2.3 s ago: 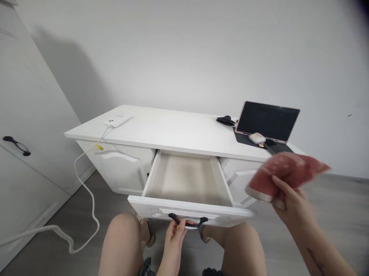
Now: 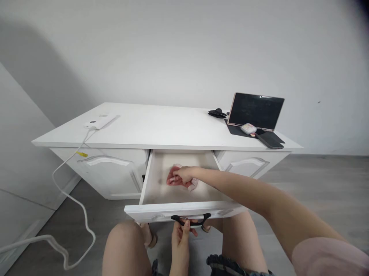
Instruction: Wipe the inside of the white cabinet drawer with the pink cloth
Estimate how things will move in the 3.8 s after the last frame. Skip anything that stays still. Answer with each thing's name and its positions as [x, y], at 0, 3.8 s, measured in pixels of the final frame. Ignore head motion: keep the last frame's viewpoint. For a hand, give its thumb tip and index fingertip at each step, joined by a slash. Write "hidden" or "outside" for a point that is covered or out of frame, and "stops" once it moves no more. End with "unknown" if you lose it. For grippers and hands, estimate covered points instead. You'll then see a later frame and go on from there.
pink cloth: [180, 177] [187, 205]
white drawer with black handle: [186, 196] [187, 175]
left hand: [187, 219]/[189, 222] [167, 221]/[153, 216]
right hand: [185, 187]/[174, 180] [186, 209]/[176, 201]

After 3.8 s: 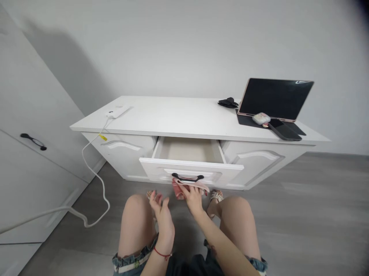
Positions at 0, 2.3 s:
pink cloth: [188, 188] [229, 181]
white drawer with black handle: [190, 163] [189, 148]
left hand: [167, 196]/[157, 192] [188, 154]/[184, 157]
right hand: [187, 192]/[178, 184] [228, 189]/[225, 181]

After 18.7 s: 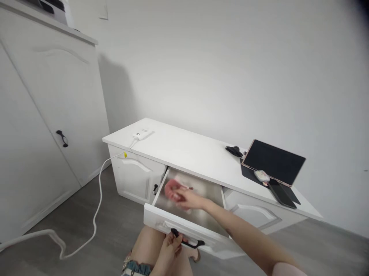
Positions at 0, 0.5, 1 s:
pink cloth: [175, 192] [171, 193] [182, 178]
right hand: [178, 204]/[175, 194] [170, 208]/[168, 194] [182, 187]/[178, 179]

